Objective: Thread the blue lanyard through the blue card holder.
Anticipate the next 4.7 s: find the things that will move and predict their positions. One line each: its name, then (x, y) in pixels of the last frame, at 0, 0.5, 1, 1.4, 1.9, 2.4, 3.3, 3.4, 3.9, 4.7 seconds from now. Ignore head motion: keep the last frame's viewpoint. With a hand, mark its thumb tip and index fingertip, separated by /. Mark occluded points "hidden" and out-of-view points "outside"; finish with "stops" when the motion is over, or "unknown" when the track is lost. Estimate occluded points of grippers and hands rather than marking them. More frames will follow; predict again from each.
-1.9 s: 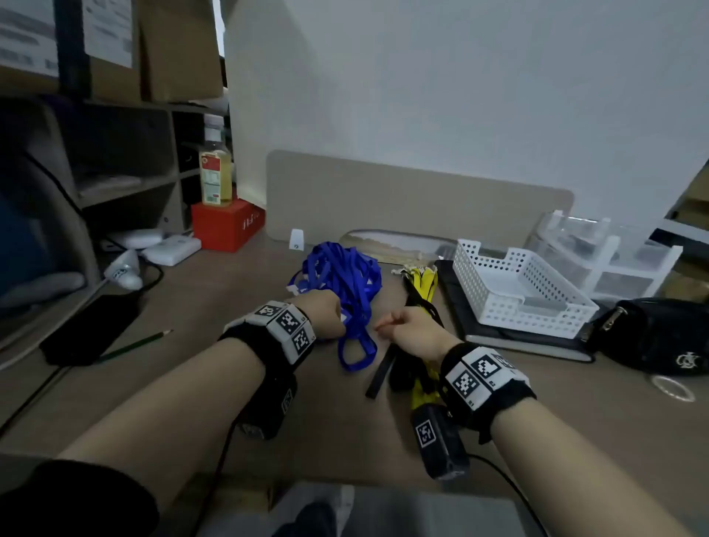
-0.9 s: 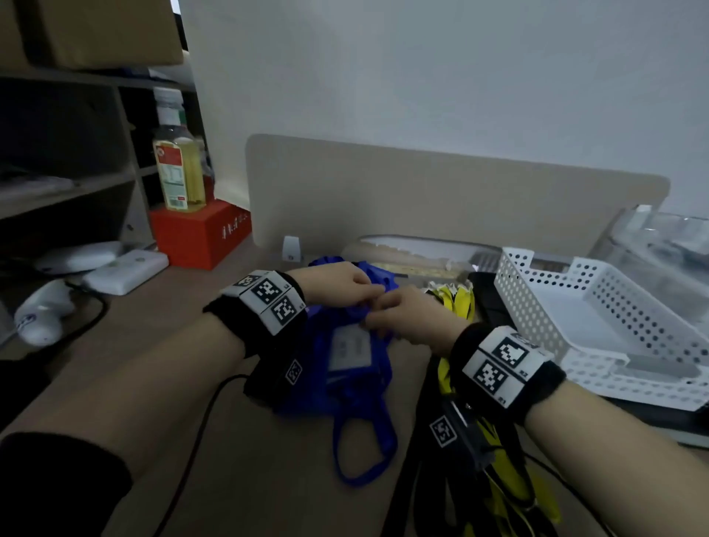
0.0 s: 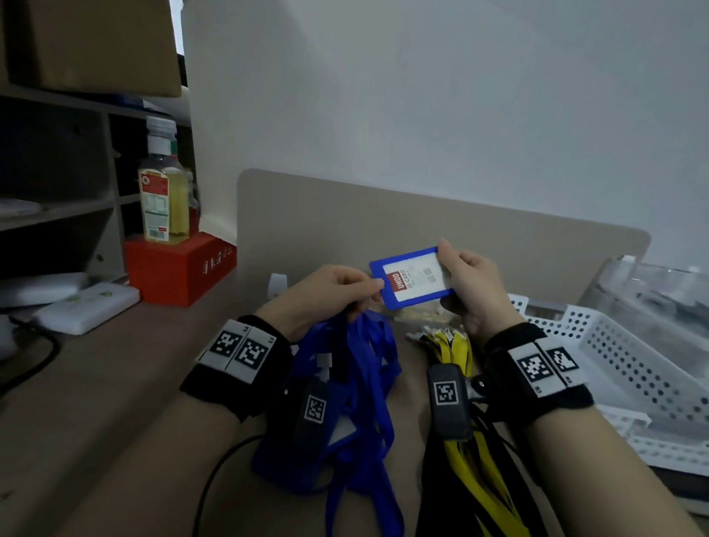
blue card holder: (411, 278) (425, 288) (381, 313) (380, 319) (389, 320) (375, 315) (378, 311) (378, 311) (382, 311) (403, 285)
blue lanyard: (363, 345) (364, 359) (369, 358) (370, 356) (366, 347) (367, 359) (366, 353) (366, 355) (366, 352) (344, 332)
left hand: (383, 280)/(376, 309) (375, 281)/(378, 297) (349, 279)/(349, 310) (343, 282)/(349, 311) (350, 272)/(348, 310) (339, 274)/(354, 316) (347, 272)/(354, 301) (347, 271)/(352, 299) (351, 268)/(359, 283) (306, 251)/(337, 267)
right hand: (438, 243)/(431, 263) (438, 273)/(431, 279) (394, 307)/(389, 310) (390, 317)/(388, 319) (393, 319)/(385, 320) (389, 309)/(388, 312) (388, 298)/(389, 300) (388, 300)/(389, 300) (392, 303)/(392, 304) (419, 288)/(411, 292)

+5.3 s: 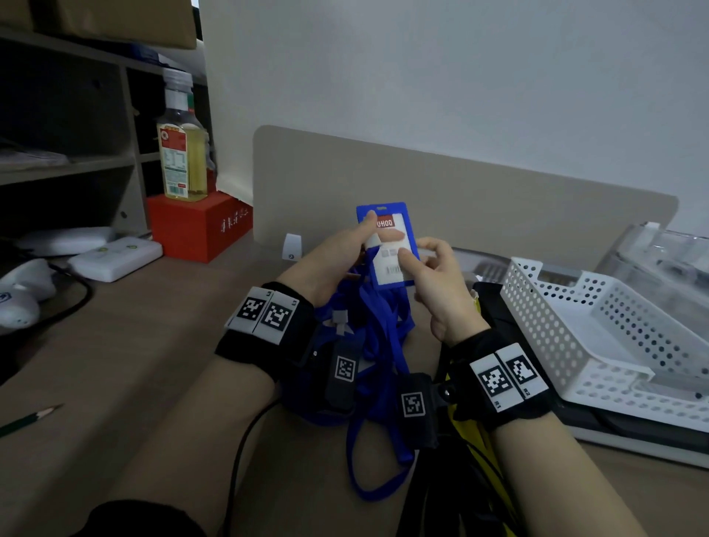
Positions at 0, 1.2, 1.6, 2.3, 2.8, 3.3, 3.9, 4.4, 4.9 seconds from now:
blue card holder: (388, 245) (346, 201) (349, 224) (378, 224) (380, 226) (427, 241) (427, 265) (399, 281) (401, 278)
blue lanyard: (377, 304) (369, 263) (407, 258) (415, 298) (462, 285) (575, 280) (596, 310) (615, 339) (615, 339)
left hand: (374, 212)/(403, 240) (318, 168)/(349, 180) (340, 187)/(353, 215) (371, 196)/(392, 228) (392, 231)/(380, 201) (441, 246)/(427, 215) (421, 256)/(435, 246) (392, 274)/(388, 249) (393, 270)/(388, 244)
right hand: (402, 246)/(410, 244) (396, 270)/(387, 281) (447, 228)/(426, 221) (363, 263)/(353, 289) (445, 266)/(443, 268) (588, 266)/(590, 262) (495, 261)/(492, 257) (430, 291)/(432, 285) (425, 292)/(432, 293)

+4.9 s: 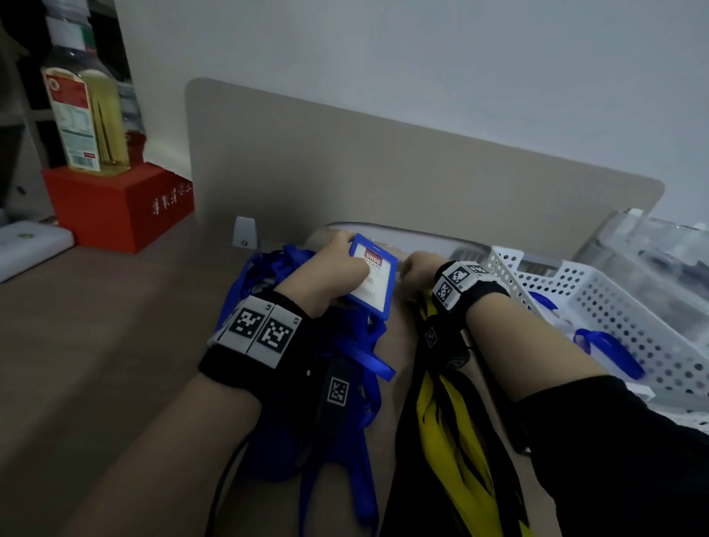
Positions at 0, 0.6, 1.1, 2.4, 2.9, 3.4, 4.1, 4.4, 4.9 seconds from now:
blue card holder: (370, 276) (383, 286) (396, 273) (385, 268) (386, 273) (382, 267) (379, 279) (377, 286) (378, 304)
black lanyard: hidden (429, 330) (429, 346) (411, 340) (413, 343) (419, 337) (432, 344) (430, 347) (432, 355)
left hand: (361, 267)/(355, 234) (369, 277)/(389, 233) (412, 249)/(421, 260) (407, 271)/(391, 272) (402, 280)/(381, 282) (400, 265)/(387, 275) (409, 270)/(393, 287) (408, 281)/(389, 293) (409, 292)/(392, 306)
right hand: (398, 285)/(405, 286) (452, 201)/(452, 201) (426, 248)/(415, 253) (390, 272)/(386, 279) (393, 273)/(398, 300) (396, 269)/(387, 271) (418, 253)/(405, 261) (408, 269)/(406, 268) (406, 289)/(414, 282)

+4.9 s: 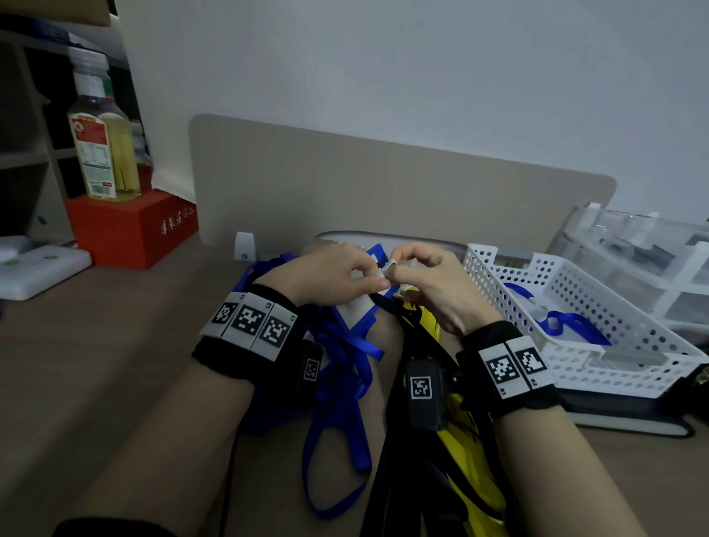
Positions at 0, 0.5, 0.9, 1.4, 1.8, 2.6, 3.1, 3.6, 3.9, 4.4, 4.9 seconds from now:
blue card holder: (363, 290) (361, 287) (365, 271) (377, 256) (376, 255) (378, 253) (377, 251) (373, 254) (373, 244) (419, 216) (445, 229)
black lanyard: (412, 330) (410, 329) (411, 321) (410, 322) (410, 320) (410, 323) (408, 325) (405, 327) (406, 332) (405, 319) (390, 304)
left hand: (389, 278)/(375, 291) (389, 278)/(371, 292) (366, 270)/(386, 238) (372, 255)/(376, 251) (367, 247)/(373, 252) (362, 248)/(371, 253) (357, 245)/(367, 252) (359, 242)/(384, 247) (349, 243)/(390, 250) (401, 237)/(409, 263) (405, 196)/(417, 232)
right hand: (387, 276)/(391, 267) (388, 266)/(388, 267) (416, 256)/(421, 255) (414, 253)/(422, 259) (414, 255)/(425, 260) (410, 252)/(416, 251) (405, 247)/(399, 252) (410, 233)/(388, 250) (391, 251)/(376, 260) (426, 227)/(425, 235) (445, 240)/(438, 242)

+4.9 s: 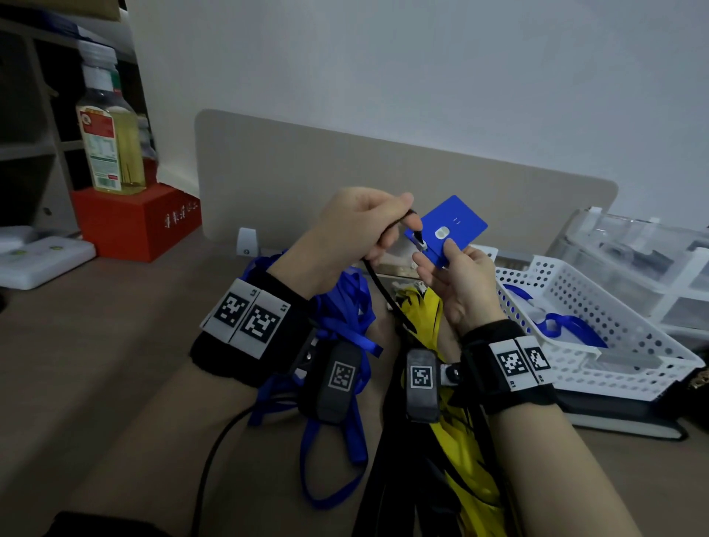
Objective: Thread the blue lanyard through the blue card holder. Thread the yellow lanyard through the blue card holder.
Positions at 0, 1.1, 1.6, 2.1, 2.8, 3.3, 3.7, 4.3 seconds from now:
blue card holder: (446, 229) (242, 240) (155, 260) (160, 283) stops
black lanyard: (390, 301) (75, 362) outside (25, 364) outside stops
blue card holder: hidden hidden hidden hidden (303, 359) (302, 361) (304, 367) (307, 324)
left hand: (407, 196)/(418, 231) (181, 261)/(147, 295) outside (44, 312)/(47, 321) (294, 299)/(275, 312) (298, 338)/(283, 310) (306, 337)/(281, 319) (303, 276)/(291, 289)
right hand: (446, 240)/(439, 242) (256, 247)/(254, 248) (164, 266)/(167, 258) (174, 275)/(182, 280) (310, 251)/(305, 254) (323, 269)/(317, 273) (318, 299)/(314, 303) (310, 311)/(325, 316)

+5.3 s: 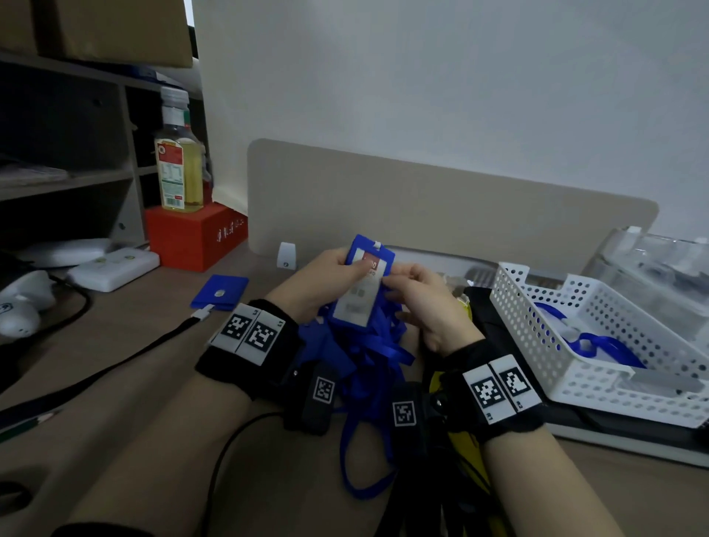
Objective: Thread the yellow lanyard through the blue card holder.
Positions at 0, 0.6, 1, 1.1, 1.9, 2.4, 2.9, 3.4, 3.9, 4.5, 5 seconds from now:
blue card holder: (361, 283) (347, 305) (336, 298) (339, 295) (348, 288) (354, 278) (352, 282) (346, 290) (347, 290) (346, 286) (365, 284)
left hand: (372, 259)/(382, 264) (368, 291)/(385, 276) (371, 278)/(373, 280) (370, 276)/(359, 284) (371, 273)/(381, 277) (370, 259)/(377, 261) (370, 264)/(382, 261) (379, 268)/(388, 263) (383, 265)/(384, 267) (375, 259)/(376, 263) (378, 266)/(387, 260)
right hand: (385, 276)/(382, 271) (394, 265)/(388, 281) (388, 262)/(385, 274) (386, 260)/(387, 273) (390, 256)/(366, 269) (397, 245)/(372, 276) (390, 247)/(364, 276) (377, 258)/(369, 281) (377, 263)/(372, 256) (396, 248)/(379, 250) (397, 265)/(381, 266)

